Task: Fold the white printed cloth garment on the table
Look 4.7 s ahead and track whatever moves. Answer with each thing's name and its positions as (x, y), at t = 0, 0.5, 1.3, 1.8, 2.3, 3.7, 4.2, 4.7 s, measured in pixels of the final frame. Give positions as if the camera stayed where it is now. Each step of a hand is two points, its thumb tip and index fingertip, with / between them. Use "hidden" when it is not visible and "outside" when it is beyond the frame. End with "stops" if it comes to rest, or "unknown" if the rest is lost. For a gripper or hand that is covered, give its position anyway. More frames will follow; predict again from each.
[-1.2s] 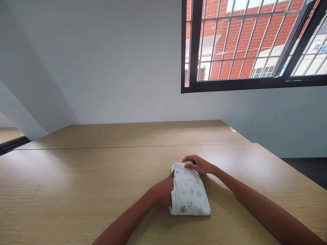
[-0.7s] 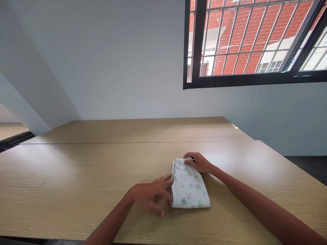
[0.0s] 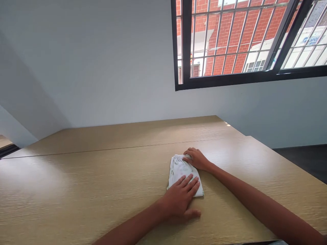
white printed baby pants: (184, 174) (177, 162) (177, 179) (176, 181) (180, 171) stops
left hand: (204, 216)/(203, 184) (173, 166)/(173, 170) (178, 178)/(182, 166) (180, 182)/(184, 175) (182, 181)/(182, 169) (173, 164)/(172, 159) (174, 164)/(175, 163) (182, 174)/(179, 158)
right hand: (183, 158)/(184, 156) (191, 156)/(182, 150) (177, 212)/(167, 192) (181, 200)/(180, 197) (185, 169)/(184, 173) (187, 161)/(192, 165) (187, 162)/(186, 163) (179, 174)/(177, 158)

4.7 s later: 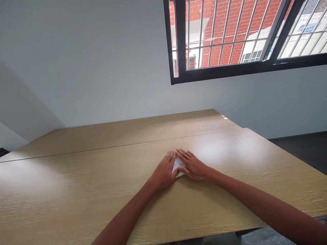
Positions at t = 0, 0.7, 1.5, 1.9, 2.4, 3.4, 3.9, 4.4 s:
white printed baby pants: (178, 165) (179, 163) (181, 172) (186, 189) (185, 178) (184, 184) (181, 154) (173, 115)
left hand: (180, 168)/(177, 153) (178, 170)/(171, 152) (176, 170)/(175, 163) (182, 188)/(176, 181) (178, 177)/(175, 171) (170, 171)/(171, 169) (140, 88)/(138, 88) (148, 119)/(156, 108)
right hand: (178, 169)/(175, 153) (181, 172)/(181, 149) (185, 167)/(181, 161) (192, 182)/(186, 173) (185, 166)/(184, 170) (186, 161)/(186, 158) (190, 86)/(185, 76) (201, 113)/(194, 108)

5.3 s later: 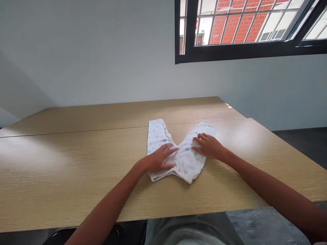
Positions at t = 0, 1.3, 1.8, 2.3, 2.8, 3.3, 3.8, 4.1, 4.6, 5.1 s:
white printed baby pants: (180, 155) (183, 155) (183, 154) (182, 155) (181, 153) (181, 146) (182, 153) (178, 152) (181, 157) (182, 157)
left hand: (172, 166)/(179, 150) (163, 152)/(161, 143) (164, 151)/(164, 148) (158, 157)/(159, 149) (157, 150)/(149, 152) (142, 139)/(142, 130) (157, 159)/(154, 155) (151, 165)/(153, 163) (153, 161)/(153, 161) (161, 170)/(163, 168)
right hand: (193, 147)/(195, 143) (193, 147)/(191, 136) (193, 148)/(191, 139) (197, 150)/(192, 144) (197, 143)/(203, 145) (215, 126)/(212, 125) (200, 141)/(200, 140) (196, 163)/(197, 159) (202, 162)/(202, 160) (201, 166)/(201, 165)

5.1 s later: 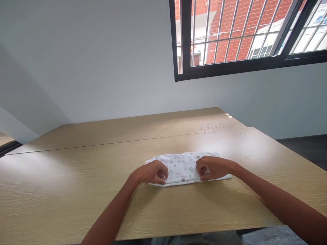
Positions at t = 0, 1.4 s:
white printed baby pants: (184, 169) (181, 156)
left hand: (164, 183)/(166, 181) (158, 167)/(158, 167)
right hand: (204, 179)/(204, 177) (205, 164)/(205, 164)

